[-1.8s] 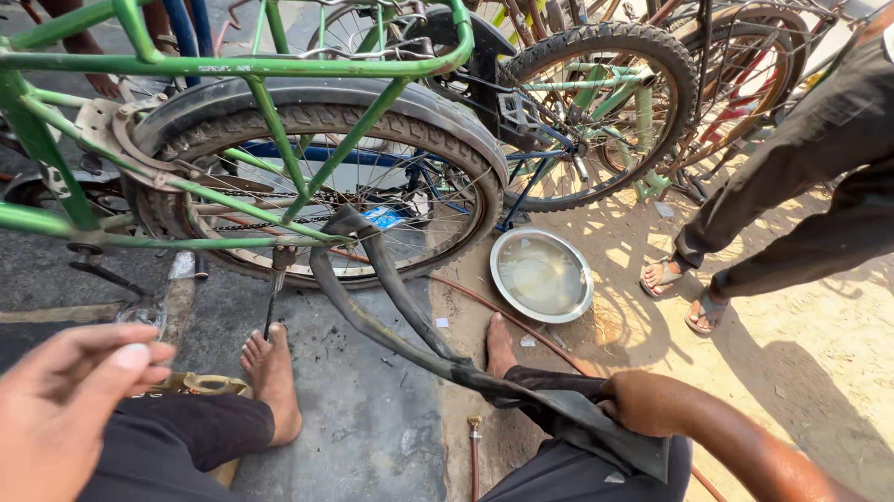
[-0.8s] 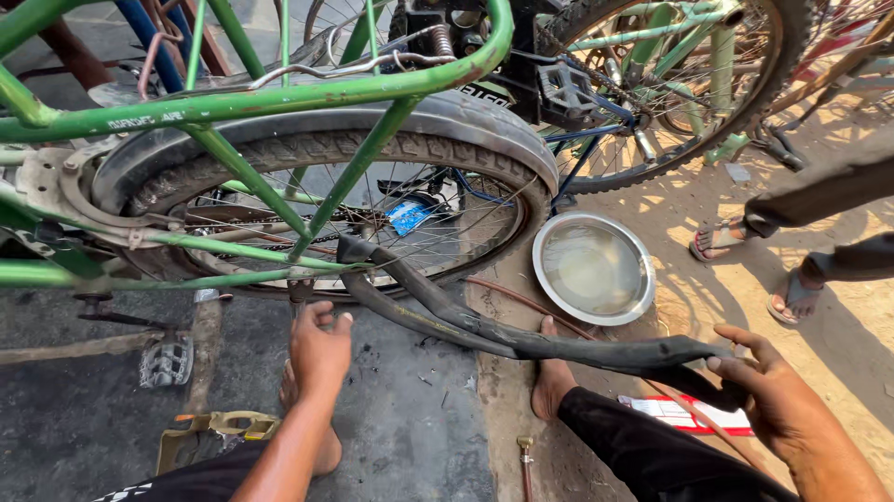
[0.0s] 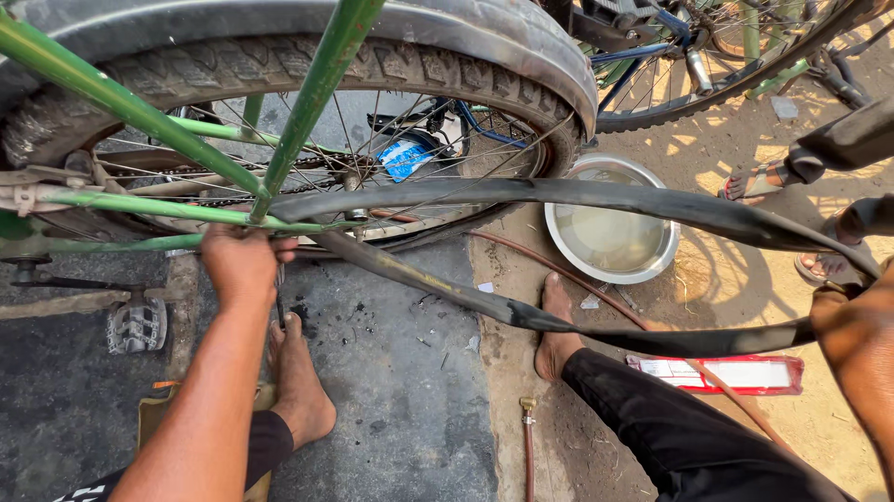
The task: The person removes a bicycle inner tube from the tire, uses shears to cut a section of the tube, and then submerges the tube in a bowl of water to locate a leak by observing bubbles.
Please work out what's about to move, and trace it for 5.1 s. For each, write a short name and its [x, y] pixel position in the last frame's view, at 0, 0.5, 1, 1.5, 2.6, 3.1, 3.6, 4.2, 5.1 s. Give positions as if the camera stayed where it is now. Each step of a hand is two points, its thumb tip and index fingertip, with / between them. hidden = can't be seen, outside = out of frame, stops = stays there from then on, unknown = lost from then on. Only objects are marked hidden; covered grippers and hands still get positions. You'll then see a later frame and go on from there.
black rubber inner tube: [587, 194] [472, 211] [484, 225] [488, 229] [515, 229] [523, 234] [535, 236] stops
left hand: [263, 213]/[259, 203] [308, 298]/[310, 306] [419, 339]/[407, 335] [419, 315]/[412, 310] [459, 286]/[450, 285] [467, 289]/[458, 287] [472, 287]/[465, 285] [489, 293]/[481, 289] [478, 308]/[473, 298]
right hand: [797, 309]/[825, 275] [643, 210]/[665, 212] [627, 238]/[633, 224] [599, 269]/[630, 249] [520, 312]/[524, 305] [515, 317]/[522, 312] [518, 317]/[529, 309] [517, 316]/[528, 308] [510, 322]/[524, 310]

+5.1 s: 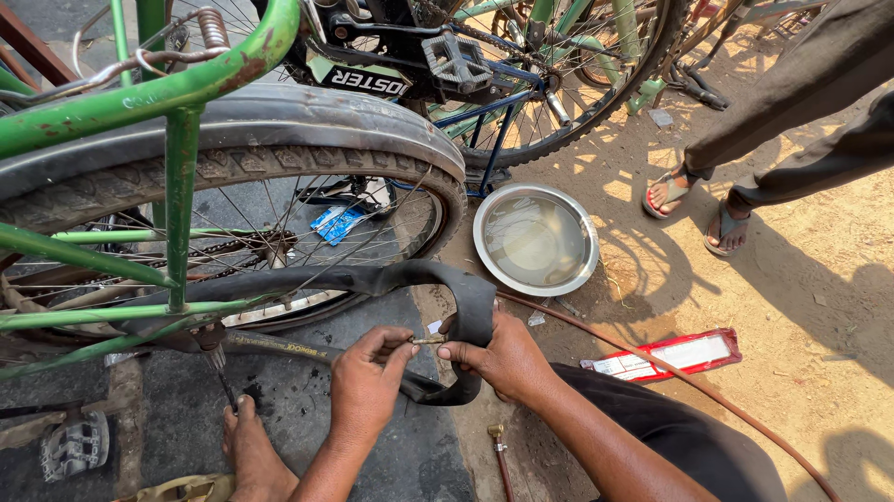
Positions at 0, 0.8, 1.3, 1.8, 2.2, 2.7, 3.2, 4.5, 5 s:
black rubber inner tube: [444, 273] [418, 278] [435, 274] [432, 276] [431, 278] [415, 283] [423, 296] [441, 293] [439, 258]
left hand: [412, 347]/[407, 337] [417, 342]/[424, 359] [428, 349]/[426, 367] [405, 337]/[407, 360] [415, 379]/[416, 332] [417, 372]/[410, 351] [426, 372]/[420, 363] unknown
right hand: [439, 352]/[453, 338] [440, 371]/[453, 346] [445, 353]/[457, 341] [442, 364]/[455, 347] [443, 362]/[451, 338] [434, 376]/[447, 353] [437, 379]/[449, 350] [463, 345]/[498, 291] [452, 314]/[465, 299]

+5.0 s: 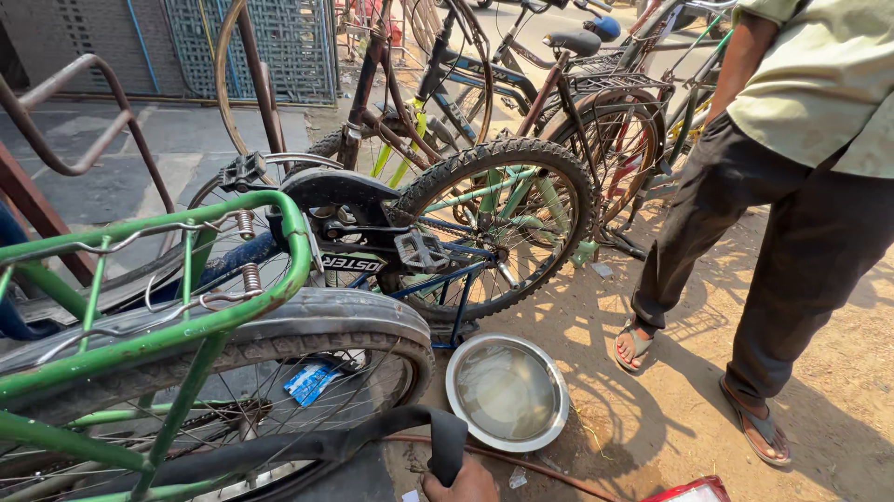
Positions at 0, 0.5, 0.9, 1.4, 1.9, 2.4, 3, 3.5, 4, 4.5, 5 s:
black rubber inner tube: [412, 416] [386, 427] [370, 437] [361, 445] [362, 446] [357, 439] [365, 428] [370, 420] [373, 413] [503, 390] [487, 414]
right hand: [426, 480]/[440, 461] outside/[427, 483] outside outside outside outside outside outside outside [514, 456]/[517, 453] [526, 481]/[531, 473]

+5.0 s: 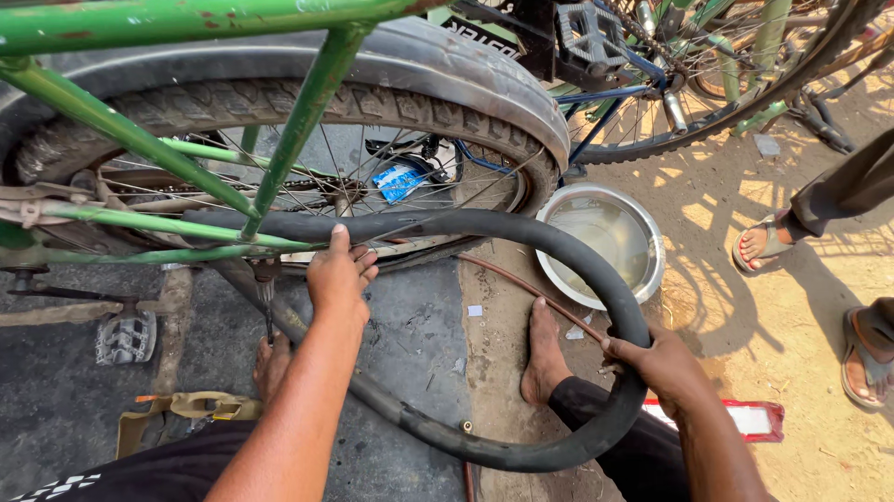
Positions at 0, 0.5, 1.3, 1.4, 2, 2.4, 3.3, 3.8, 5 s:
black rubber inner tube: [587, 265] [554, 259] [520, 277] [497, 258] [457, 236] [442, 217] [472, 187] [501, 212] [528, 293]
left hand: [337, 229]/[354, 240] [322, 222]/[355, 224] [374, 211]/[343, 208] [372, 213]/[341, 208] [375, 212]/[344, 208] [304, 240]/[297, 218] [200, 225]/[192, 222] [194, 231]/[185, 243] [539, 281]/[527, 276]
right hand: [604, 338]/[609, 333] [555, 304]/[583, 287] [519, 325]/[531, 310] [492, 290]/[512, 261] [452, 259]/[476, 224] [461, 236]/[482, 216] [498, 223]/[522, 207] [536, 236]/[554, 234] [546, 337]/[535, 364]

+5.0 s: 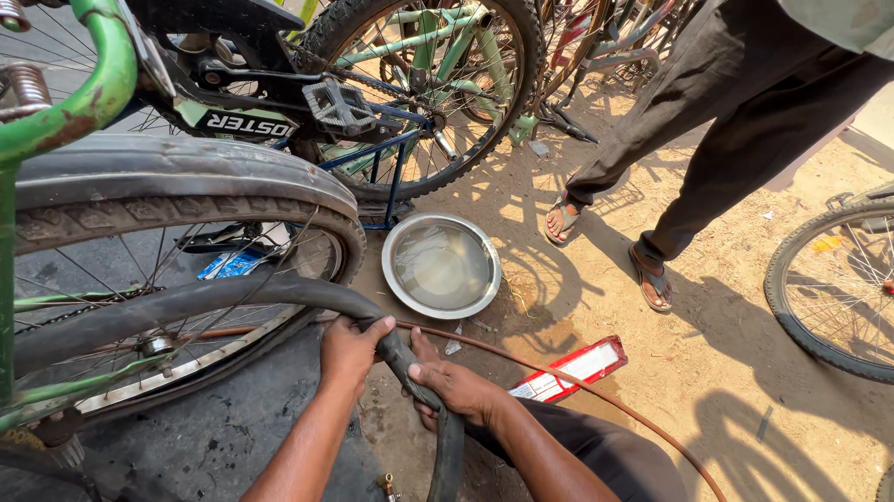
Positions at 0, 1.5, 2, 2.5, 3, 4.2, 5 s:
black rubber inner tube: [384, 335] [383, 315] [386, 316] [385, 319] [384, 316] [398, 310] hidden
left hand: [390, 320]/[380, 320] [390, 299]/[379, 296] [391, 299]/[379, 296] [389, 300]/[379, 297] [391, 301]/[380, 298] [467, 479]/[446, 437] unknown
right hand: [411, 368]/[412, 397] [444, 319]/[395, 375] [412, 337]/[393, 365] [406, 343]/[406, 336] [412, 336]/[399, 346] [440, 321]/[415, 354] [459, 303]/[452, 315]

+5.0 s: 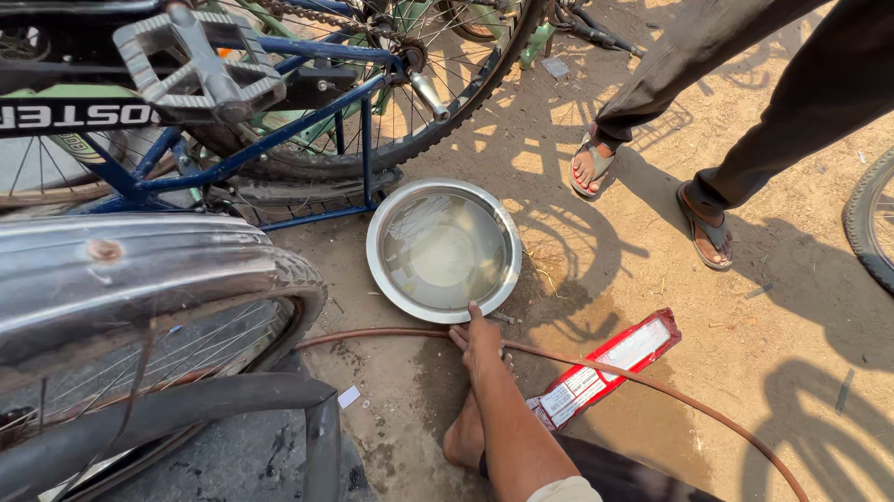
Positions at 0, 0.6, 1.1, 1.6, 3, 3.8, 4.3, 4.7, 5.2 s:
black rubber inner tube: hidden hidden [337, 376] [355, 376] [386, 301] [365, 332] [384, 336] [386, 340] [377, 342]
round steel bowl: [444, 251] [447, 261] [443, 342] [361, 488] outside stops
right hand: [469, 291]/[462, 303] [462, 312]/[467, 307] [481, 397]/[487, 384] [436, 497]/[435, 478] [407, 287]/[426, 275] [358, 411]/[344, 402] [351, 434]/[334, 433] [347, 435]/[333, 430] [350, 439]/[328, 441]

